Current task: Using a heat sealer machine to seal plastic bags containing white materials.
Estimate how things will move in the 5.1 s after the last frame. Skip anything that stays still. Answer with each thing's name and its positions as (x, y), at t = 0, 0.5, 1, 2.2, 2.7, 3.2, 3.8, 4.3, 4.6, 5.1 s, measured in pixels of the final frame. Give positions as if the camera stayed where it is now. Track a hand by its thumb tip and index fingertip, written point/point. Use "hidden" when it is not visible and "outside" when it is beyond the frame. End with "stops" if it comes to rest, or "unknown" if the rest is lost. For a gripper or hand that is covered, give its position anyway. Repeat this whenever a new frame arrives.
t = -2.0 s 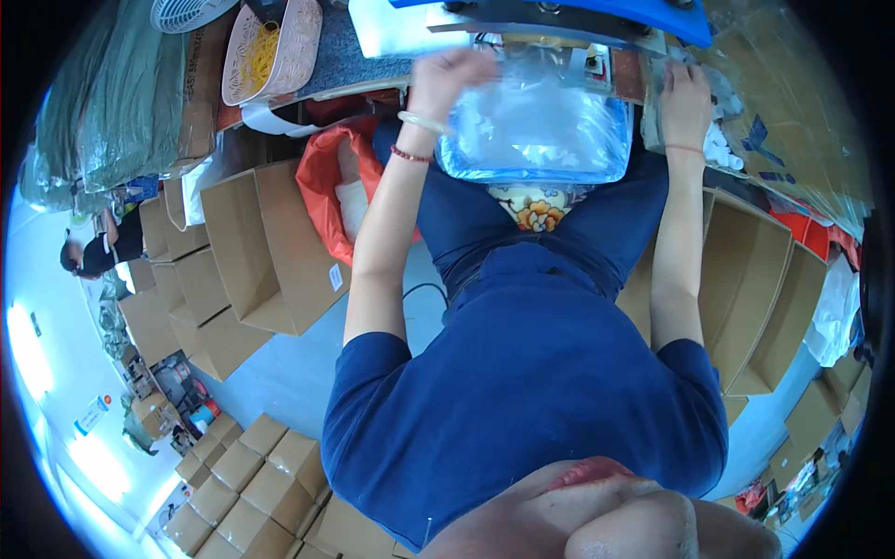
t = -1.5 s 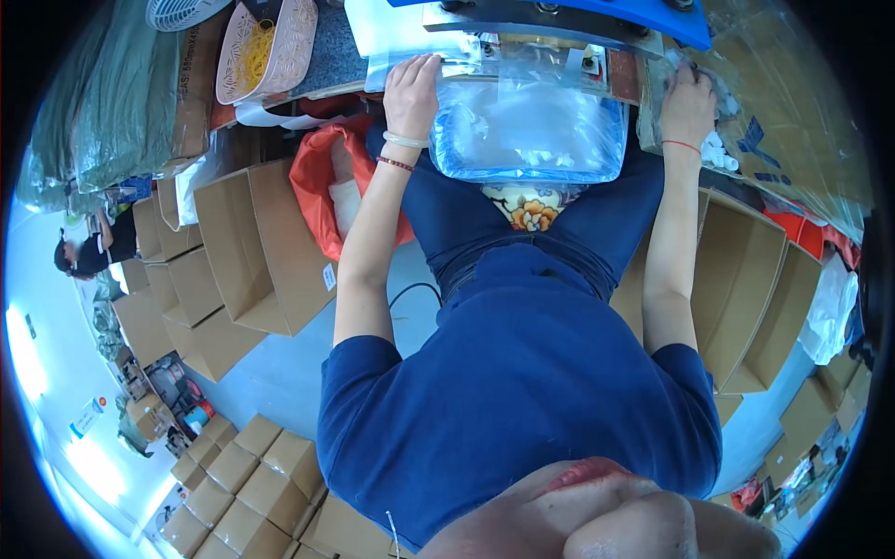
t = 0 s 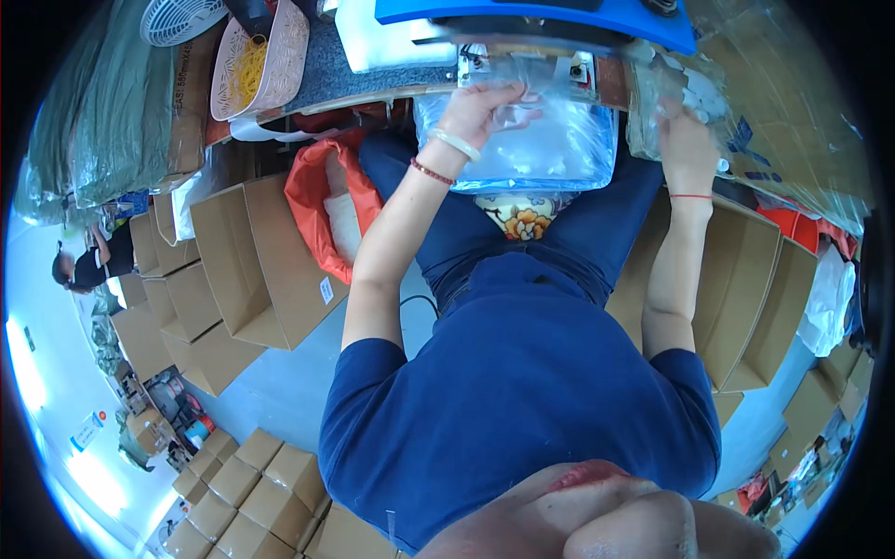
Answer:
clear plastic pouch: hidden (401, 80) (483, 98) (521, 82) hidden hidden hidden hidden hidden hidden
clear plastic pouch: hidden hidden hidden (397, 81) (489, 115) (525, 87) (524, 83) hidden hidden hidden
clear plastic pouch: hidden hidden hidden hidden hidden hidden (408, 78) (409, 89) (500, 108) (530, 133)
white plastic spout: hidden (676, 98) (538, 77) hidden hidden hidden hidden hidden hidden hidden
white plastic spout: hidden hidden hidden (669, 85) (523, 93) hidden hidden hidden hidden hidden
white plastic spout: hidden hidden hidden hidden hidden hidden hidden (667, 69) (560, 101) (557, 94)
left hand: (516, 90)/(528, 90) (427, 91)/(422, 73) (471, 116)/(468, 105) (414, 93)/(414, 82) (481, 121)/(480, 114) (513, 85)/(525, 86) (424, 89)/(424, 77) (427, 92)/(427, 83) (481, 121)/(480, 113) (515, 148)/(522, 148)
right hand: (654, 109)/(656, 95) (661, 94)/(678, 82) (546, 103)/(547, 74) (658, 89)/(664, 76) (535, 105)/(533, 79) (675, 91)/(680, 81) (646, 75)/(651, 60) (658, 80)/(665, 65) (572, 117)/(572, 94) (566, 110)/(558, 84)

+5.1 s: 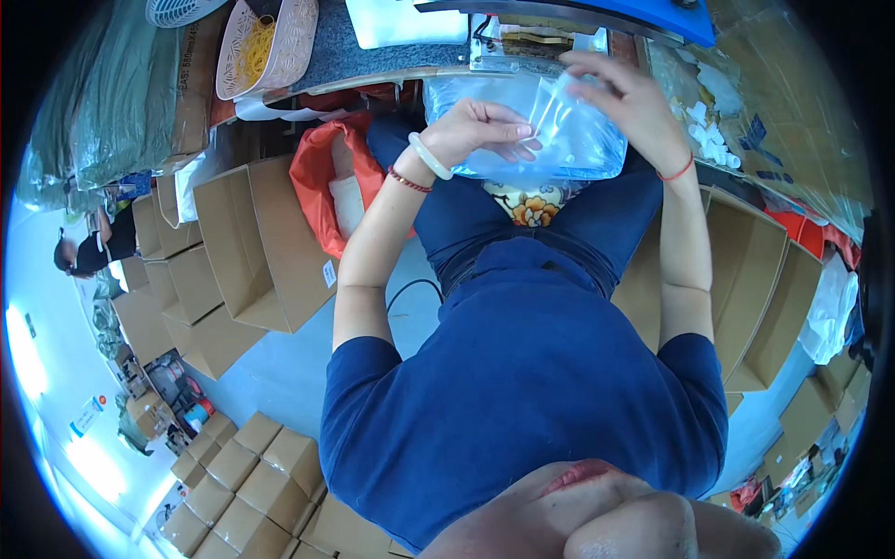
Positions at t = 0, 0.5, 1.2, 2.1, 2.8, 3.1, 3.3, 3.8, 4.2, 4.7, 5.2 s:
clear plastic pouch: (543, 119) (536, 69) hidden (476, 186) (476, 186) (476, 186) (476, 186) (476, 186) (500, 128) hidden hidden
clear plastic pouch: hidden hidden (484, 81) (536, 64) hidden hidden hidden hidden hidden hidden hidden
clear plastic pouch: hidden hidden hidden hidden (493, 91) (511, 114) (534, 106) (539, 68) (539, 68) hidden hidden
white plastic spout: (571, 81) hidden hidden (454, 198) (454, 198) (454, 198) (454, 198) (454, 198) hidden hidden hidden
white plastic spout: hidden (686, 77) (550, 84) hidden hidden hidden hidden hidden hidden hidden hidden
white plastic spout: hidden hidden hidden hidden (563, 88) (545, 98) (553, 66) hidden hidden hidden hidden
left hand: (528, 133)/(534, 133) (515, 76)/(519, 75) (465, 91)/(458, 82) (497, 59)/(497, 54) (470, 101)/(465, 91) (507, 123)/(510, 117) (522, 108)/(534, 109) (505, 151)/(501, 127) (523, 145)/(508, 122) (472, 128)/(465, 110) (407, 12)/outside
right hand: (581, 96)/(574, 69) (675, 78)/(683, 67) (554, 104)/(555, 79) (663, 97)/(666, 73) (561, 111)/(563, 86) (553, 101)/(548, 80) (567, 89)/(565, 67) (667, 73)/(674, 60) (663, 73)/(667, 61) (669, 88)/(675, 70) (678, 82)/(679, 66)

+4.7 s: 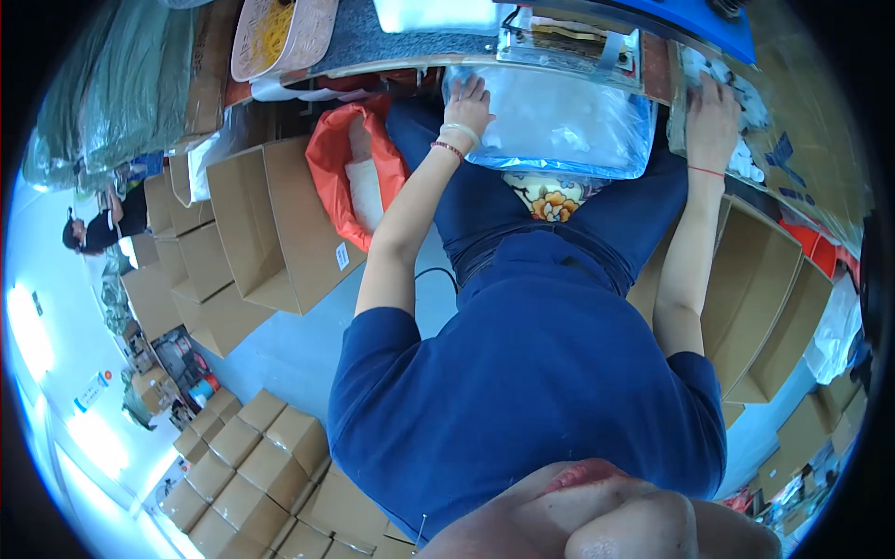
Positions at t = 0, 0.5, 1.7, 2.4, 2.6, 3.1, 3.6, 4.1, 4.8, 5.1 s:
clear plastic pouch: hidden hidden (471, 52) (549, 113) (567, 110) (568, 60) (568, 60) hidden hidden hidden
clear plastic pouch: hidden hidden hidden hidden hidden hidden (462, 58) (542, 105) (567, 59) (567, 59)
white plastic spout: hidden hidden (724, 90) (594, 103) (594, 71) hidden hidden hidden hidden hidden
white plastic spout: hidden hidden hidden hidden hidden (694, 79) (605, 101) (584, 94) hidden hidden
white plastic spout: hidden hidden hidden hidden hidden hidden hidden hidden (714, 78) (581, 105)
left hand: (494, 118)/(487, 99) outside (461, 64)/(458, 53) (544, 127)/(549, 120) (554, 120)/(564, 123) (542, 69)/(545, 70) (464, 75)/(458, 63) (542, 115)/(547, 112) (476, 54)/(475, 37) (479, 76)/(478, 62)
right hand: (698, 93)/(705, 76) (707, 88)/(710, 72) (720, 94)/(732, 79) (598, 111)/(598, 88) (603, 82)/(602, 65) (689, 87)/(692, 71) (610, 111)/(612, 91) (586, 97)/(584, 73) (710, 85)/(720, 75) (581, 111)/(585, 85)

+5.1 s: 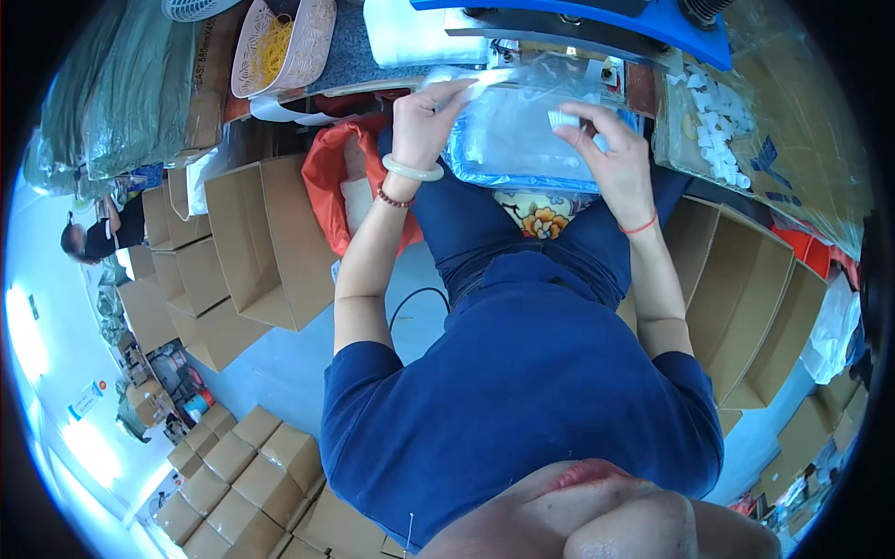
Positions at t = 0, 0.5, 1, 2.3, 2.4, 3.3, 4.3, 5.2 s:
clear plastic pouch: (468, 84) (518, 111) (557, 84) hidden hidden hidden hidden hidden
clear plastic pouch: hidden hidden hidden (558, 107) (554, 80) (548, 78) hidden hidden
clear plastic pouch: hidden hidden hidden hidden hidden (502, 98) (555, 78) hidden
white plastic spout: (565, 122) (556, 97) hidden hidden hidden hidden hidden hidden
left hand: (468, 96)/(467, 82) (521, 121)/(520, 110) (550, 74)/(562, 75) (542, 102)/(556, 105) (546, 83)/(558, 86) (490, 108)/(485, 99) (472, 46)/(463, 40) (436, 85)/(440, 77)
right hand: (566, 128)/(569, 102) (562, 116)/(562, 88) (682, 87)/(682, 74) (602, 90)/(603, 71) (651, 78)/(656, 59) (576, 120)/(582, 96) (673, 89)/(676, 77) (601, 134)/(607, 115)

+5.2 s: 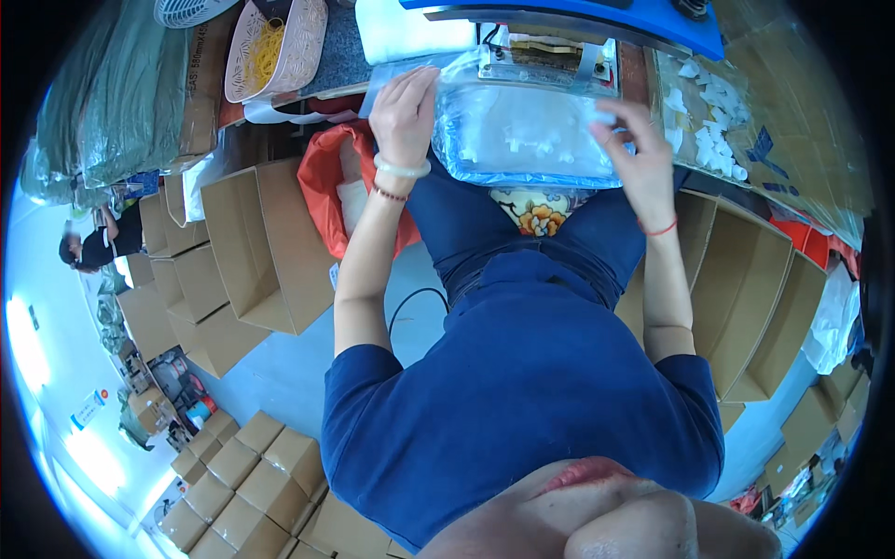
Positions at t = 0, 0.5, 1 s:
clear plastic pouch: (417, 81) (492, 91) (527, 124)
white plastic spout: (603, 117) (567, 105) (561, 102)
left hand: (429, 85)/(432, 76) (468, 103)/(463, 92) (528, 135)/(537, 136)
right hand: (595, 128)/(600, 110) (567, 117)/(569, 98) (565, 105)/(563, 84)

